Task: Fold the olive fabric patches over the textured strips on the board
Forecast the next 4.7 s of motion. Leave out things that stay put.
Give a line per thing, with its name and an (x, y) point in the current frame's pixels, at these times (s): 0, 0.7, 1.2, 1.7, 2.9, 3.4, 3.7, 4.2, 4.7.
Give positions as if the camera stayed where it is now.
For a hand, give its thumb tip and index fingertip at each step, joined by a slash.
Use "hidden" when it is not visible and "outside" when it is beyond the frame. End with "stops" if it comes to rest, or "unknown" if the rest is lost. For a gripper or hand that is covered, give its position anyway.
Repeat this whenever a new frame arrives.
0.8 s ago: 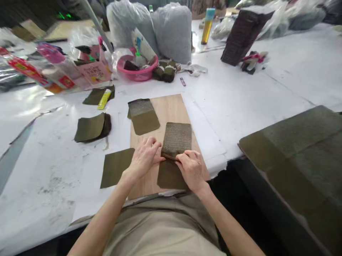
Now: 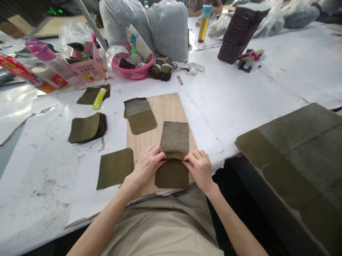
olive fabric patch: (172, 174) (173, 173) (172, 176) (169, 179) (166, 177) stops
left hand: (167, 159)/(164, 160) (165, 162)/(163, 163) (166, 163)/(164, 164) (162, 160)/(164, 160) (160, 158)/(163, 156) (158, 160)/(163, 158) stops
right hand: (183, 160)/(186, 162) (181, 166)/(186, 166) (185, 165)/(188, 170) (185, 172)/(191, 177) (174, 160)/(171, 159) (174, 162)/(169, 160) (173, 162)/(169, 160) stops

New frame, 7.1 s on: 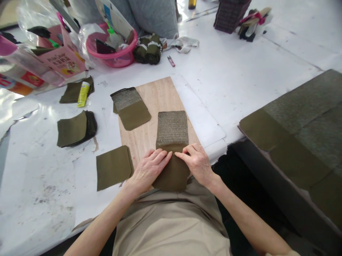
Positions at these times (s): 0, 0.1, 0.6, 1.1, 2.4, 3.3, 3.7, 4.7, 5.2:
olive fabric patch: (172, 171) (172, 171) (173, 172) (174, 172) (175, 172) (171, 172) (172, 174) (117, 164) (115, 167)
left hand: (163, 162)/(171, 153) (164, 163)/(172, 153) (166, 163)/(175, 153) (168, 163)/(179, 154) (175, 163)/(188, 155) (155, 161)/(155, 162) (170, 162)/(171, 155) (95, 169)/(95, 163) (100, 170)/(93, 165)
right hand: (181, 157)/(176, 153) (182, 157)/(177, 154) (184, 158)/(178, 154) (188, 159)/(183, 155) (197, 161)/(190, 157) (179, 155)/(180, 154) (178, 158)/(180, 160) stops

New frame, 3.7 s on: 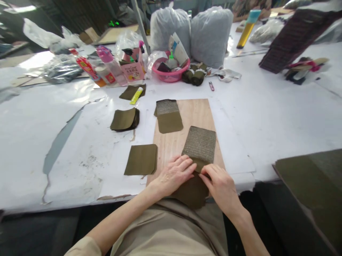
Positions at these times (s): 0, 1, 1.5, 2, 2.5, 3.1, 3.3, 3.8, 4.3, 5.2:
olive fabric patch: (191, 187) (144, 158) (142, 160) stops
olive fabric patch: hidden (192, 175) (192, 175) (193, 175) (192, 177) (194, 177) (192, 179) (190, 182) stops
left hand: (193, 175)/(195, 168) (130, 156)/(130, 151) (132, 158)/(128, 152) (185, 162)/(188, 158) (188, 160)/(188, 161) (189, 162)/(187, 162) (187, 164)/(186, 164) (187, 164)/(187, 162) (187, 160)/(188, 159) (182, 161)/(187, 159)
right hand: (201, 174)/(203, 177) (201, 173)/(201, 174) (201, 173)/(201, 175) (198, 164)/(198, 161) (199, 165)/(198, 164) (204, 169)/(205, 170) (204, 173)/(207, 177) (205, 179)/(213, 182) (195, 167)/(196, 165) (197, 167)/(192, 161)

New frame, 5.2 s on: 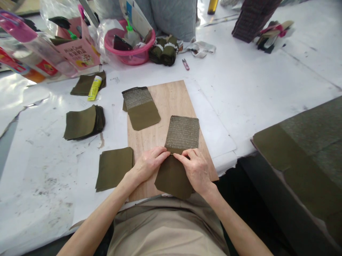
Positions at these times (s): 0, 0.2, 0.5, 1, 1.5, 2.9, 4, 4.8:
olive fabric patch: (174, 176) (174, 176) (174, 176) (173, 176) (176, 176) (181, 178) stops
left hand: (164, 157)/(169, 154) (164, 158)/(169, 154) (164, 158)/(170, 154) (159, 158)/(165, 153) (166, 163)/(173, 154) (176, 167)/(187, 159) (180, 167)/(192, 159) (180, 167)/(192, 160)
right hand: (181, 159)/(174, 154) (180, 159)/(174, 155) (179, 160)/(174, 156) (179, 160)/(174, 156) (185, 161)/(180, 157) (196, 164)/(190, 160) (199, 166)/(193, 162) (200, 166)/(195, 162)

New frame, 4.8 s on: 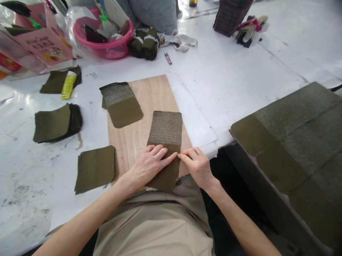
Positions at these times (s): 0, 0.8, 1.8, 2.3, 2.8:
olive fabric patch: (165, 172) (159, 177) (118, 198) (107, 200) hidden
left hand: (164, 161)/(175, 153) (160, 162)/(170, 153) (151, 158)/(153, 158) (165, 153)/(165, 157) (145, 154)/(150, 158)
right hand: (183, 158)/(178, 155) (184, 161)/(176, 155) (173, 156)/(174, 157) unknown

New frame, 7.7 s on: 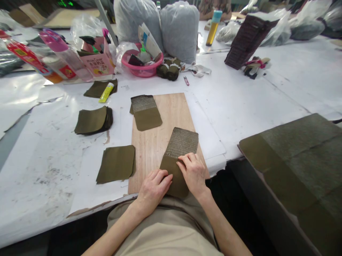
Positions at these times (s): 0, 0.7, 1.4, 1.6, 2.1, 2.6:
olive fabric patch: (174, 177) (177, 176) (177, 181) (176, 184) (178, 183) (178, 181)
left hand: (169, 181)/(172, 177) (169, 182)/(173, 179) (169, 175)/(170, 174) (169, 171)/(171, 163) (170, 161)/(164, 160) (172, 161)/(168, 162)

